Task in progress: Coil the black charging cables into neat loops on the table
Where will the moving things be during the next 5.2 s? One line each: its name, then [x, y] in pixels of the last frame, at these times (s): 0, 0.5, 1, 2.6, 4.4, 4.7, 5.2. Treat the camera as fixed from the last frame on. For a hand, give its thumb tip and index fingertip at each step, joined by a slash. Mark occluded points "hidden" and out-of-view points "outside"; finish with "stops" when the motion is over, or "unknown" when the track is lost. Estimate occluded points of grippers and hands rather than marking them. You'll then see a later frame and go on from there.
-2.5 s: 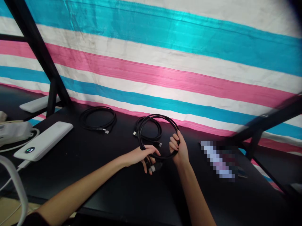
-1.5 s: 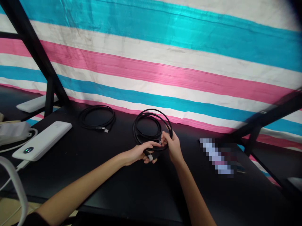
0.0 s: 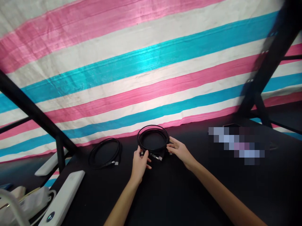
black cable: [105, 154] [105, 154] [105, 154] [139, 220] hidden hidden hidden
left hand: [149, 149]/[145, 145] [145, 152]/[140, 144] [119, 151]/[116, 150] outside unknown
right hand: [166, 147]/[165, 137] [169, 145]/[165, 137] [167, 146]/[163, 143] [210, 218]/[194, 208] unknown

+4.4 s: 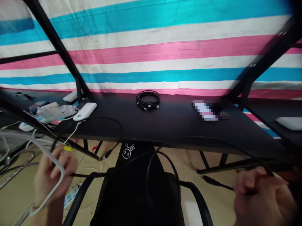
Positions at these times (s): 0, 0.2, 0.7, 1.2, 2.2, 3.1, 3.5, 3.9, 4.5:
black cable: [139, 157] [154, 154] [159, 159] [172, 154] [163, 143] [110, 132] [96, 131] [98, 122] [111, 121]
left hand: [52, 151]/[60, 159] [126, 172]/[131, 181] [137, 180]/[142, 188] [131, 162]/[134, 173] [162, 175]/[164, 185] [125, 163]/[127, 168] [115, 154]/[122, 160] [65, 120]/[80, 124] [51, 123]/[69, 126]
right hand: [262, 171]/[245, 175] [206, 165]/[192, 162] [221, 172]/[205, 166] [240, 175]/[222, 166] [196, 161]/[181, 154] [131, 161]/[132, 150] [112, 174]/[108, 144] [161, 138]/[158, 139] [204, 145]/[202, 141]

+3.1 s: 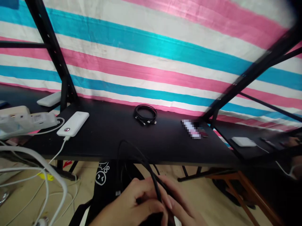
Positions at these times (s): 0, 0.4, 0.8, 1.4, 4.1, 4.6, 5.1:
black cable: [139, 164] [129, 166] [143, 159] [159, 158] [167, 105] [162, 108] [163, 124]
left hand: [163, 204]/[170, 212] [154, 195]/[161, 200] [90, 155]/[104, 157] [70, 161]/[88, 160] [128, 133]/[127, 138] unknown
right hand: [164, 198]/[155, 180] [147, 219]/[139, 180] [190, 170]/[183, 168] [226, 177]/[219, 171] [235, 95]/[227, 96] [241, 99]/[225, 98] [231, 93]/[224, 95]

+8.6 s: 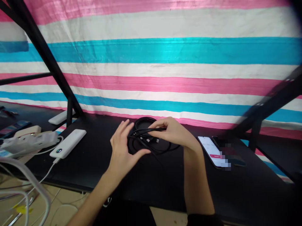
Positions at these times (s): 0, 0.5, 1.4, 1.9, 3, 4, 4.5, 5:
black cable: [152, 141] [148, 147] [146, 128] [151, 129] [142, 134] [136, 138] [138, 135] [112, 119]
left hand: [148, 147]/[133, 124] [132, 127]/[133, 134] [131, 132]/[116, 124] [134, 127]/[137, 128] [115, 121]/[119, 138] [123, 124]/[113, 139] [118, 123]/[112, 142] [80, 120]/[88, 141]
right hand: [150, 133]/[147, 133] [144, 121]/[138, 112] [154, 116]/[149, 113] [154, 113]/[152, 104] [149, 113]/[141, 108] [138, 125]/[137, 130] [144, 119]/[142, 121] [142, 119]/[134, 127]

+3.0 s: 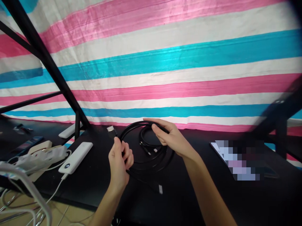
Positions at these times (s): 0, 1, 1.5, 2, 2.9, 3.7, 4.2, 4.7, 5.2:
black cable: [146, 148] [141, 152] [143, 148] [115, 133] [154, 136] [152, 156] [150, 157] [151, 132] [142, 128]
left hand: [118, 136]/[123, 152] [127, 137]/[117, 154] [122, 137]/[116, 157] [84, 137]/[92, 159] [124, 160]/[115, 138] [132, 140]/[142, 143] [133, 148]/[140, 135] [141, 148]/[122, 138] [130, 129]/[133, 146]
right hand: [152, 124]/[144, 120] [142, 138]/[141, 143] [148, 131]/[146, 133] [146, 130]/[139, 139] [163, 127]/[184, 141] [153, 126]/[159, 138] [149, 128]/[149, 138] [178, 111]/[173, 121] [157, 115]/[153, 118]

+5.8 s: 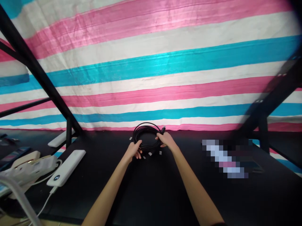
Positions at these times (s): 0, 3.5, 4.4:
right hand: [155, 133]/[155, 137] [190, 121]/[196, 144] [197, 120]/[198, 141]

